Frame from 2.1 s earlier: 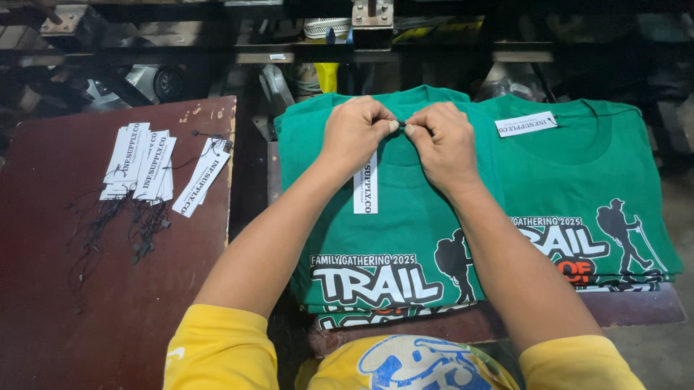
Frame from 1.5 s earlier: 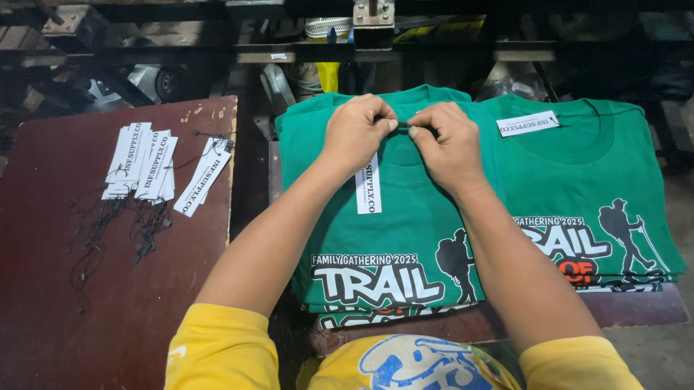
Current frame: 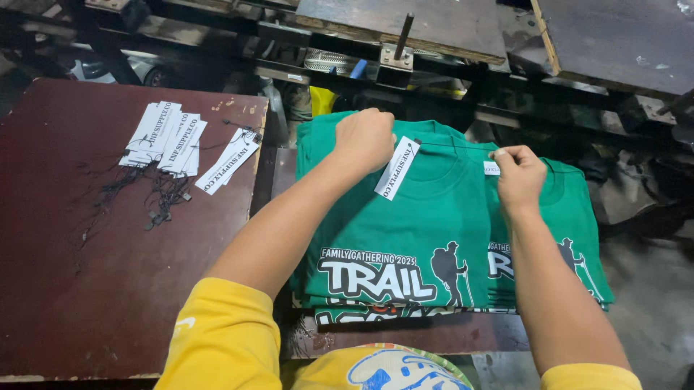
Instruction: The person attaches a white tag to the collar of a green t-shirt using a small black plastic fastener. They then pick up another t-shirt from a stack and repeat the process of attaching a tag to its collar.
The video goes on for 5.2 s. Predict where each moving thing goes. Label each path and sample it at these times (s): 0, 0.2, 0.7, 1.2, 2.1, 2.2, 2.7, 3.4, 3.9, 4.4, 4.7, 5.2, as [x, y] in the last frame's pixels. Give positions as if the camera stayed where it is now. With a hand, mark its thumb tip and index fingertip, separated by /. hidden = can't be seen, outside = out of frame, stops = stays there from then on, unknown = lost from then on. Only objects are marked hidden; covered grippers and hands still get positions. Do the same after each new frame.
left hand: [389, 136]/[385, 132] [404, 142]/[401, 131] [466, 305]/[471, 247] [477, 280]/[472, 279] [464, 316]/[483, 270] [466, 316]/[482, 269] [482, 278]/[475, 274] [464, 258]/[462, 218] [471, 261]/[466, 215] [470, 258]/[464, 218] [470, 260]/[466, 214] [488, 291]/[484, 264]
right hand: [497, 155]/[493, 154] [497, 158]/[494, 156] [496, 169]/[493, 166] [511, 183]/[507, 181] [417, 143]/[415, 136] [416, 142]/[418, 138] [417, 143]/[418, 138] [415, 147]/[410, 136] [418, 150]/[416, 141] [404, 149]/[410, 143] [409, 125]/[412, 122] [494, 147]/[492, 148]

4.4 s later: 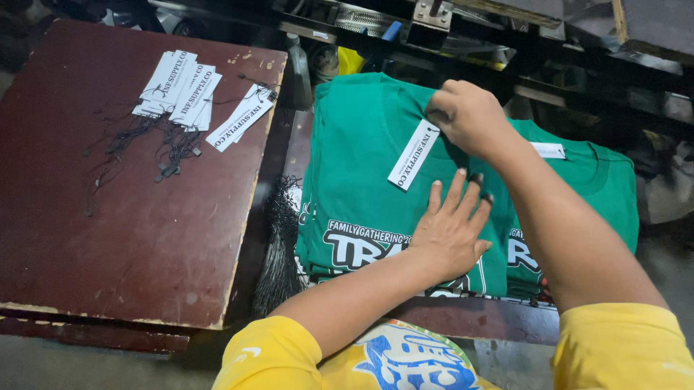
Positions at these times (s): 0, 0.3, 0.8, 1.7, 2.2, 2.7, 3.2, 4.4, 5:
green printed t-shirt: [406, 193] [406, 193] [406, 193] [423, 191] [422, 182] [564, 190] [567, 206] [561, 222] [520, 211]
white tag with black string fastener: [414, 154] [421, 144] [414, 142] [408, 141] [399, 132] [529, 138] [529, 166] stops
left hand: [488, 243]/[487, 200] [487, 246]/[489, 196] [503, 280]/[502, 252] [482, 306]/[513, 258] [442, 256]/[459, 237] [587, 258]/[609, 244] [592, 266]/[605, 253] [552, 176]/[521, 142] [546, 154]/[515, 127]
right hand: [430, 120]/[437, 113] [438, 92]/[442, 89] [533, 124]/[531, 125] [516, 166]/[483, 139] [515, 189]/[489, 170] [571, 240]/[544, 222] [611, 214]/[587, 202] [590, 180]/[599, 164] [546, 159]/[560, 140]

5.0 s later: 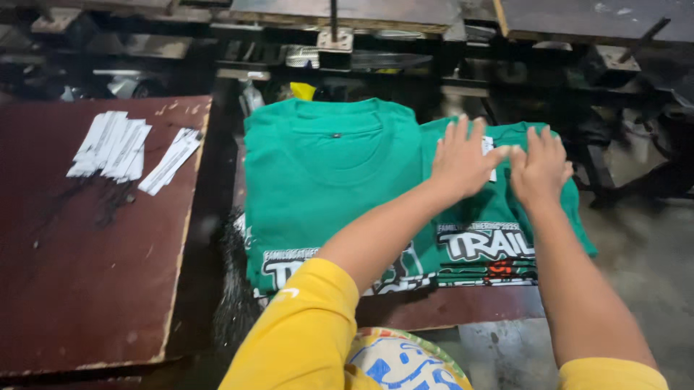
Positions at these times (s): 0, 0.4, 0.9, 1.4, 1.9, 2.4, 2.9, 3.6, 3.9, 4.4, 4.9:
white tag with black string fastener: [169, 165] [169, 165] [169, 165] [169, 165] [145, 123] [127, 120] [117, 109] [117, 109] [107, 105] [92, 99] [85, 94]
left hand: [508, 146]/[479, 121] [330, 120]/[316, 106] [210, 133]/[194, 129] [211, 133]/[200, 128] [186, 124]/[189, 123] [166, 116]/[171, 123] [157, 108]/[164, 111] [160, 107]/[167, 111] [157, 104]/[162, 106] [156, 93]/[162, 97] [169, 84]/[173, 91]
right hand: [517, 150]/[531, 130] [367, 113]/[364, 82] [241, 120]/[232, 101] [237, 129]/[226, 118] [229, 125]/[221, 95] [227, 132]/[214, 110] [224, 130]/[213, 106] [186, 99]/[181, 97] [186, 78]/[175, 77] [172, 68]/[174, 78] [189, 58]/[191, 69]

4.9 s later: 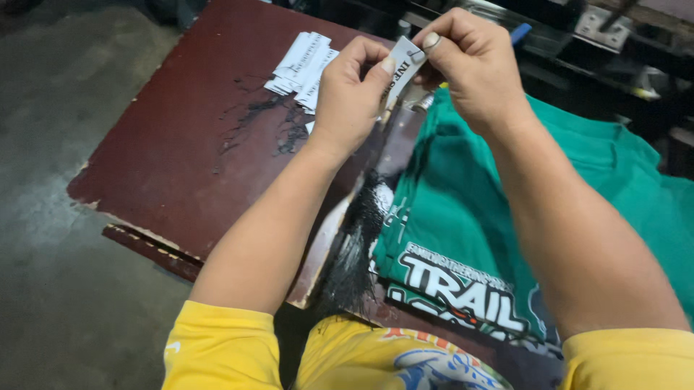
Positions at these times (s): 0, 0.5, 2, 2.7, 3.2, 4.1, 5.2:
white tag with black string fastener: [399, 70] [518, 165] [518, 203] [514, 225] [520, 204] [515, 182] [494, 187]
left hand: [390, 59]/[391, 67] [512, 154]/[504, 159] [507, 212]/[509, 199] [510, 232]/[516, 206] [531, 163]/[519, 166] [563, 147]/[559, 150] [539, 133]/[544, 131]
right hand: [422, 36]/[418, 48] [585, 155]/[575, 143] [588, 205]/[586, 188] [576, 202]/[581, 186] [583, 185]/[583, 170] [561, 157]/[572, 154] [557, 153]/[562, 152]

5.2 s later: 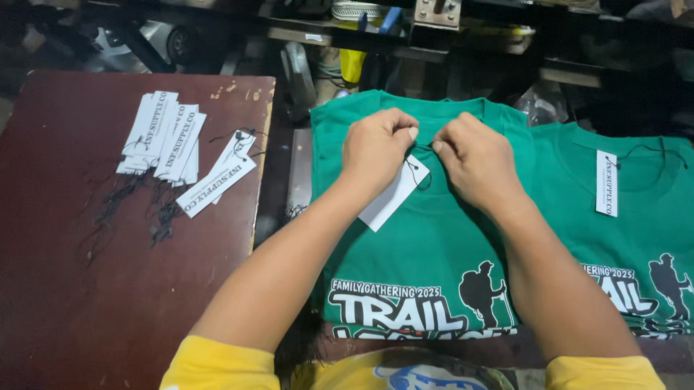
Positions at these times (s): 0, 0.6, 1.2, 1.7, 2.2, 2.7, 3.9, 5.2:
left hand: [411, 132]/[416, 128] [413, 125]/[425, 120] [421, 149]/[429, 123] [427, 152]/[429, 146] [428, 145]/[430, 144] [425, 141]/[424, 142] [417, 135]/[415, 141] [417, 136]/[413, 141]
right hand: [436, 144]/[440, 143] [437, 132]/[440, 137] [431, 145]/[427, 136] [437, 140]/[436, 144] [438, 139]/[436, 143] [439, 137]/[439, 136] [435, 137]/[439, 141] [433, 149]/[434, 148]

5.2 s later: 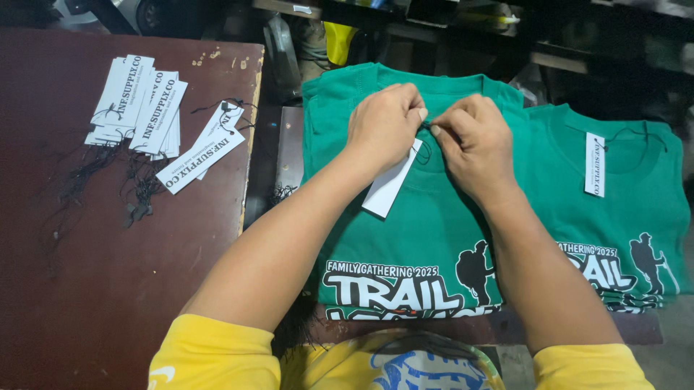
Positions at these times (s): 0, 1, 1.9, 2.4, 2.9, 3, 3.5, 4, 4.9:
left hand: [418, 111]/[414, 116] [419, 113]/[415, 118] [414, 107]/[411, 114] [410, 99]/[409, 108] [410, 99]/[409, 109] [411, 100]/[411, 110] [411, 102]/[409, 110] [416, 108]/[413, 113] [418, 115]/[415, 118]
right hand: [434, 124]/[435, 123] [433, 111]/[432, 111] [430, 111]/[433, 108] [432, 119]/[441, 121] [433, 112]/[441, 110] [430, 117]/[439, 113] [438, 126]/[446, 111] [441, 118]/[448, 121] [441, 117]/[451, 122]

